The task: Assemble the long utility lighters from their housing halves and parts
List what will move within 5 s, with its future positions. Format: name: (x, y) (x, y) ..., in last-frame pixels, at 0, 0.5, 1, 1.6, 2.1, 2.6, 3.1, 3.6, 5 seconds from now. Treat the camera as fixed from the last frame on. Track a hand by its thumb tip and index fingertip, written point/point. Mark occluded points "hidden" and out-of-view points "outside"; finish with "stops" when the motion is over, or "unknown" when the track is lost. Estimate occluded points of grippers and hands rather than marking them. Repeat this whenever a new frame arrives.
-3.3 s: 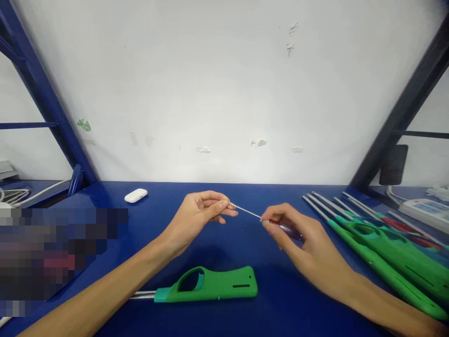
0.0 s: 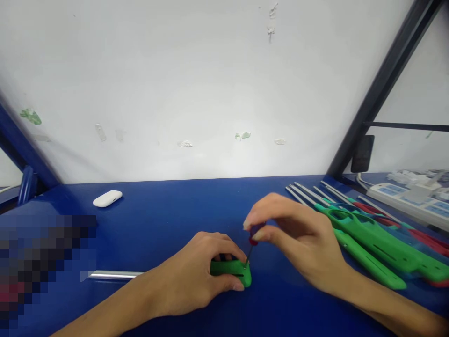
green utility lighter: (214, 269) (214, 268) (214, 269) (214, 268) (214, 268) (214, 268) (215, 269) (213, 257) (206, 238)
purple-handled screwdriver: (253, 241) (252, 241) (254, 240) (252, 244) (257, 244) (253, 244) (254, 244) (266, 197) hidden
left hand: (244, 288)/(245, 272) (245, 287)/(246, 275) (245, 286)/(246, 273) (246, 287)/(246, 272) (246, 286)/(247, 272) (246, 287)/(247, 273) (247, 286)/(246, 269) (236, 267)/(248, 249) (204, 245)/(211, 209)
right hand: (255, 230)/(245, 223) (254, 232)/(233, 225) (258, 229)/(232, 217) (252, 236)/(231, 224) (252, 241)/(242, 230) (256, 234)/(236, 227) (251, 238)/(232, 222) (267, 195)/(267, 194) unknown

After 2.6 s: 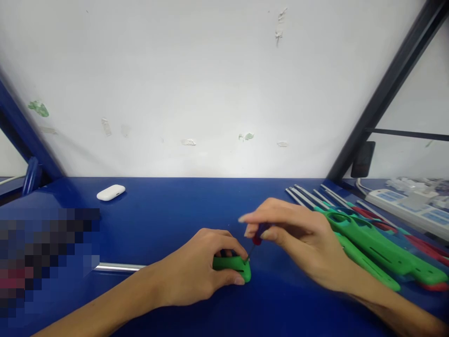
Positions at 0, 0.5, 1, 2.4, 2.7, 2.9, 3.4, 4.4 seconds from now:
green utility lighter: (215, 264) (216, 264) (214, 254) (207, 235) (207, 235) (213, 233) (206, 228) (208, 230)
purple-handled screwdriver: (257, 240) (257, 240) (269, 197) hidden hidden (240, 204) (261, 195) (242, 192)
left hand: (246, 283)/(247, 270) (247, 282)/(246, 266) (237, 263)/(249, 247) (204, 242)/(213, 207) (213, 248)/(215, 217) (213, 245)/(214, 216) (211, 234)/(214, 219) (213, 236)/(212, 221)
right hand: (260, 232)/(241, 223) (254, 235)/(237, 219) (271, 195)/(270, 193) unknown

